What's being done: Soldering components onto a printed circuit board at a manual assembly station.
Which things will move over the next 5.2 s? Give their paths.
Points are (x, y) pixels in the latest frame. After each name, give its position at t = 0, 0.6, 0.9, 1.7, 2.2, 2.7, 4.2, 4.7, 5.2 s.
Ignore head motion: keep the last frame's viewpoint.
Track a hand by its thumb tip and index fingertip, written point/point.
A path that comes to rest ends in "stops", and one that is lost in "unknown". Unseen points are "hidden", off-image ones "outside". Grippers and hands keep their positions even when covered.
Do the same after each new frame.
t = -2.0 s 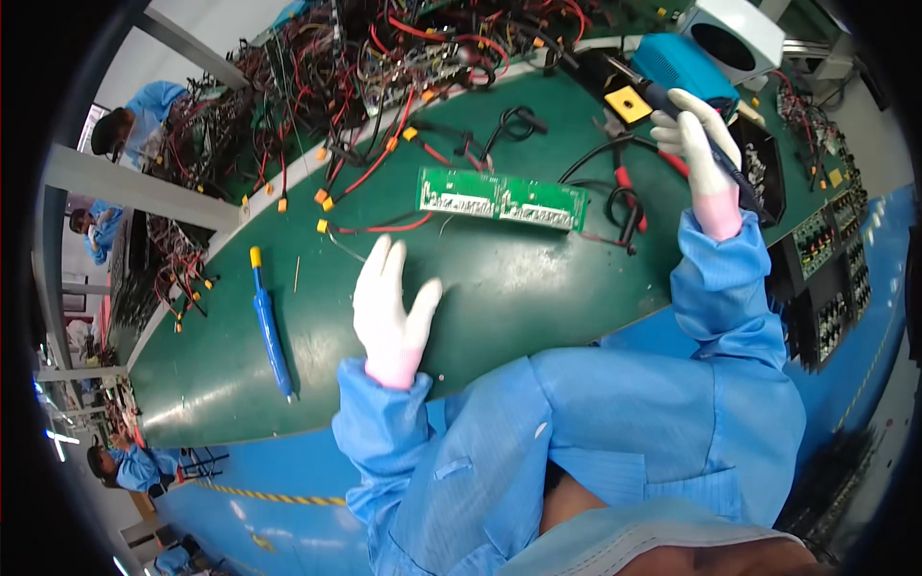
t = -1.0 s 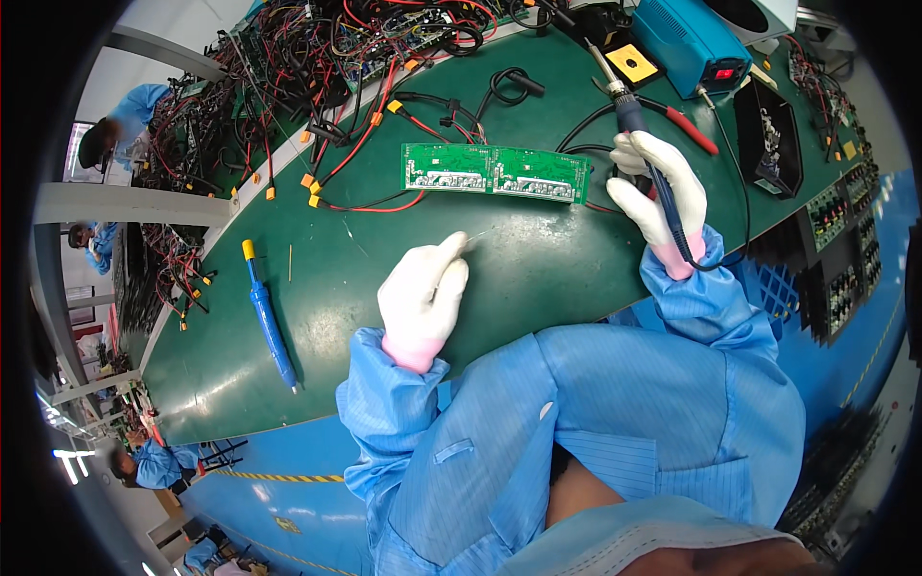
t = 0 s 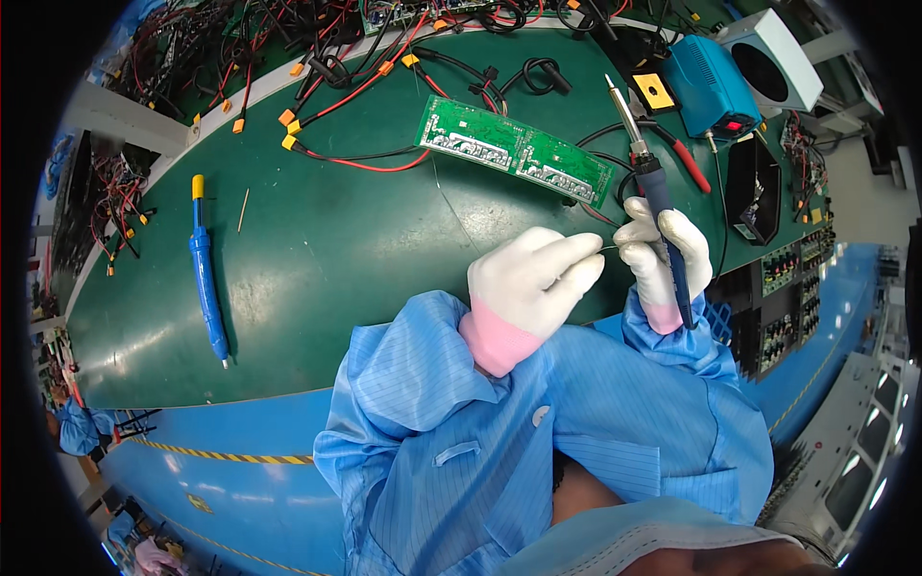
green circuit board with wires: (517, 150) (517, 150) (517, 150) (517, 150) (517, 150) (517, 150) (531, 181) (517, 191) (513, 198)
soldering iron with dark blue handle: (653, 184) (690, 176) (686, 175) (684, 171) (696, 169) (657, 155) (642, 156) (641, 158) (643, 166)
thin solder wire: (454, 213) (414, 208) (416, 204) (415, 206) (373, 202) (323, 170) (371, 177) (345, 208) (343, 217)
left hand: (580, 268)/(588, 238) (534, 209)/(530, 201) (530, 208)/(527, 200) (532, 212)/(524, 202) (489, 207)/(479, 199) (417, 170)/(407, 164) (445, 237)/(438, 224) (428, 244)/(425, 234) (433, 243)/(428, 239)
right hand: (628, 256)/(663, 214) (724, 165)/(695, 156) (715, 164)/(686, 159) (720, 161)/(690, 153) (733, 175)/(700, 148) (642, 216)/(661, 164) (612, 214)/(646, 163) (613, 224)/(650, 164) (606, 233)/(650, 177)

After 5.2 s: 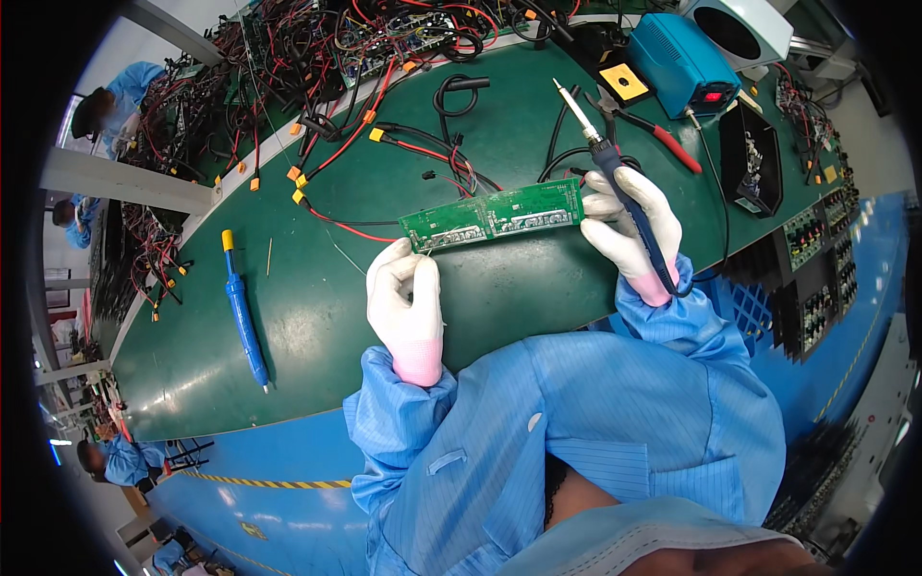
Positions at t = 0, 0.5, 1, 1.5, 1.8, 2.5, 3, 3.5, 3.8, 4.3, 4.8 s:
green circuit board with wires: (490, 216) (492, 221) (497, 223) (500, 217) (501, 218) (501, 216) (503, 214) (508, 215) stops
left hand: (428, 267)/(425, 264) (432, 268)/(428, 265) (435, 270)/(431, 266) (435, 278)/(433, 273) (436, 283)/(433, 277) (439, 287)/(435, 279) (445, 291)/(437, 282) (454, 297)/(444, 290) (458, 300)/(448, 293) stops
right hand: (587, 234)/(617, 171) (588, 241)/(615, 181) (592, 239)/(613, 184) (594, 232)/(612, 176) (596, 228)/(614, 172) (599, 224)/(616, 169) (598, 221)/(617, 166) stops

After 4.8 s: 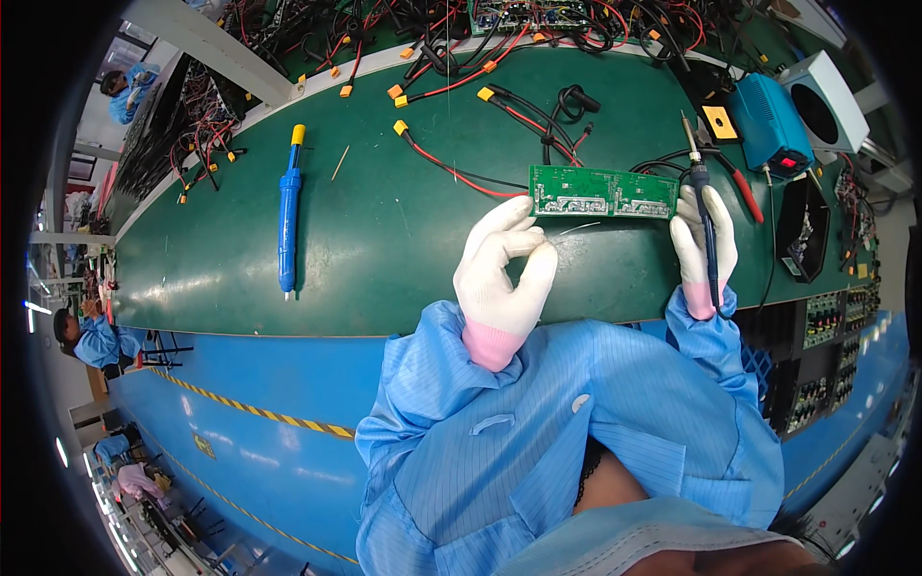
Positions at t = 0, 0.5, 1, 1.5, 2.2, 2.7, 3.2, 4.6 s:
green circuit board with wires: (608, 192) (606, 192) (603, 191) (601, 192) (595, 199) (593, 201) (598, 200) (580, 178)
soldering iron with dark blue handle: (700, 179) (699, 179) (698, 179) (698, 180) (698, 186) (699, 187) (649, 259) (660, 169)
thin solder wire: (455, 180) (454, 180) (453, 181) (452, 184) (451, 193) (377, 207) (425, 192) (436, 165)
left hand: (547, 254)/(540, 243) (545, 251)/(537, 240) (544, 251)/(538, 240) (539, 251)/(533, 240) (529, 256)/(524, 244) (450, 253)/(445, 244) (506, 242)/(505, 230) (497, 168)/(509, 160)
right hand: (678, 228)/(704, 188) (677, 228)/(702, 188) (676, 229)/(702, 188) (675, 229)/(702, 189) (672, 233)/(701, 191) (678, 235)/(703, 200) (666, 277)/(658, 247) (636, 241)/(648, 185)

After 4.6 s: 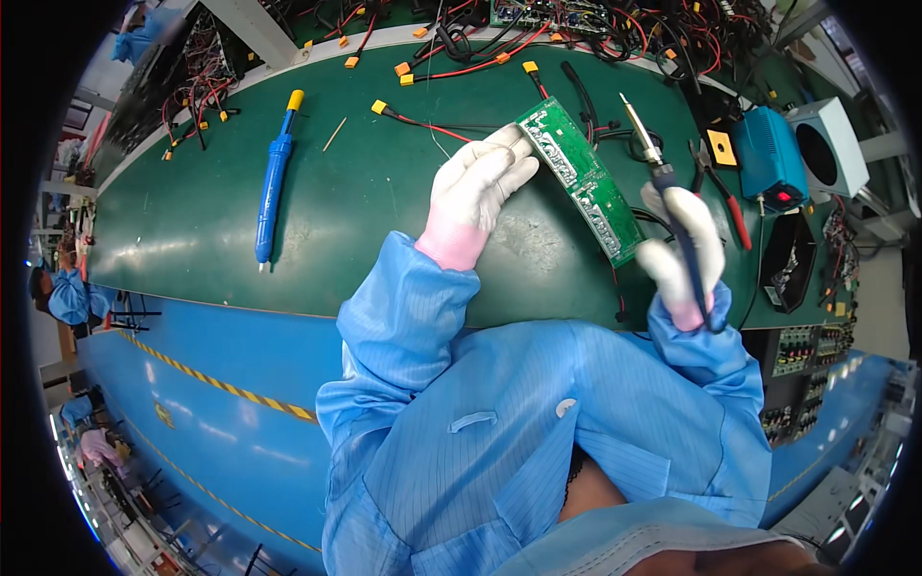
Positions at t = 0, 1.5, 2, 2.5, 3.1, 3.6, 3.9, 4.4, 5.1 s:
soldering iron with dark blue handle: (666, 183) (639, 195) (663, 199) (659, 189) (659, 174) (663, 164) (663, 160) (666, 157) (670, 161)
left hand: (502, 157)/(515, 151) (564, 165)/(569, 158) (555, 165)/(559, 162) (555, 164)/(561, 162) (556, 161)/(560, 162) (556, 166)/(559, 165) stops
right hand: (632, 249)/(651, 196) (598, 243)/(635, 198) (684, 205)/(672, 176) (676, 191)/(658, 169) (683, 171)/(657, 154) (685, 163)/(661, 145) (687, 155)/(662, 137) stops

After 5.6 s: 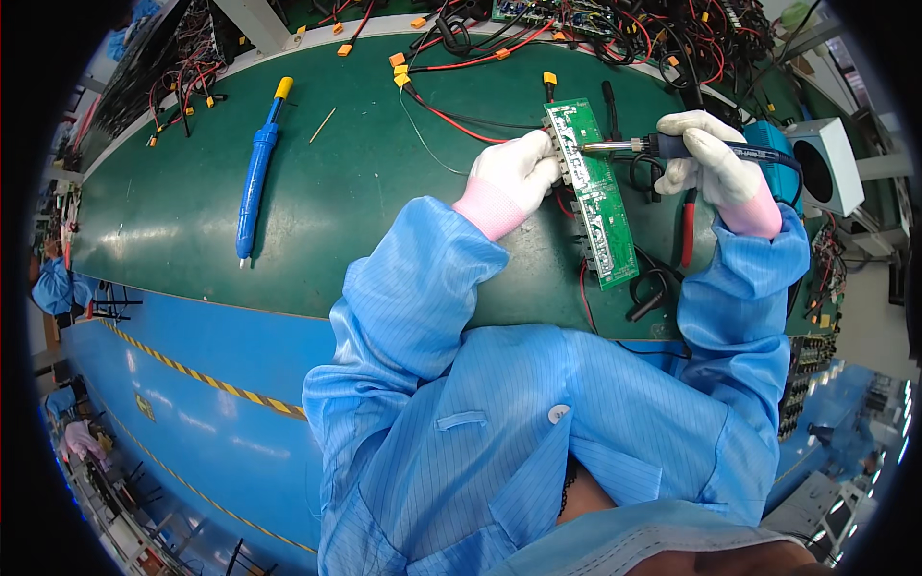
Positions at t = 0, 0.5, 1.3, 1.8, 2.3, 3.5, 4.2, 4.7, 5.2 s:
green circuit board with wires: (594, 190) (595, 190) (595, 190) (594, 190) (592, 190) (579, 183) stops
soldering iron with dark blue handle: (671, 145) (674, 170) (654, 204) (658, 202) (657, 206) (631, 227) (624, 233) (626, 234) (639, 229)
right hand: (691, 131)/(658, 124) (692, 161)/(664, 146) (668, 217)/(658, 185) (673, 210)/(659, 181) (672, 219)/(662, 186) (586, 264)/(617, 234) (586, 264)/(613, 240) (586, 264)/(612, 240) (587, 273)/(630, 236)

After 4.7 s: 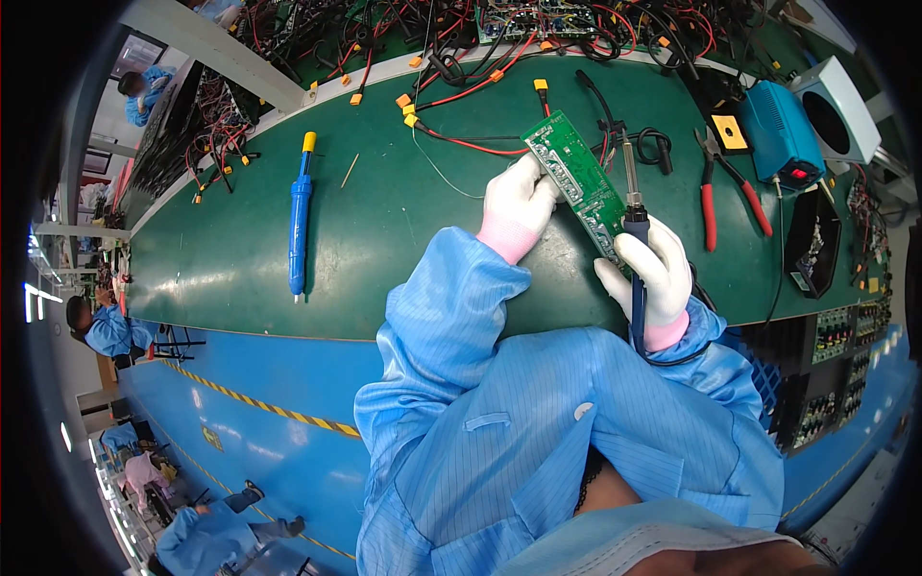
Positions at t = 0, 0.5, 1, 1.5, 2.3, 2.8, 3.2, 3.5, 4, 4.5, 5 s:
green circuit board with wires: (583, 187) (586, 189) (585, 192) (591, 172) (629, 171) (551, 168) (574, 200) (565, 199) (569, 193) (566, 184) (513, 164)
soldering iron with dark blue handle: (637, 228) (650, 220) (651, 221) (685, 194) (669, 96) (714, 130) (685, 166) (723, 178) (725, 183) (712, 186) (746, 180)
thin solder wire: (442, 177) (443, 176) (440, 169) (440, 169) (437, 154) (362, 169) (387, 154) (387, 154) (387, 154) (387, 154) hidden
left hand: (549, 184)/(553, 174) (549, 180)/(553, 174) (546, 181)/(548, 176) (545, 179)/(540, 176) (597, 197)/(612, 138) (501, 158)/(522, 150) (483, 166)/(529, 167) (460, 163)/(523, 165) (454, 156)/(514, 159) (450, 146)/(508, 149) (552, 184)/(499, 151)
right hand: (605, 263)/(619, 236) (608, 272)/(639, 229) (609, 274)/(644, 229) (639, 239)/(673, 198) (640, 192)/(666, 92) (658, 193)/(703, 137) (644, 215)/(676, 168) (693, 217)/(722, 179) (695, 221)/(723, 183) (680, 227)/(710, 188) (714, 206)/(741, 179)

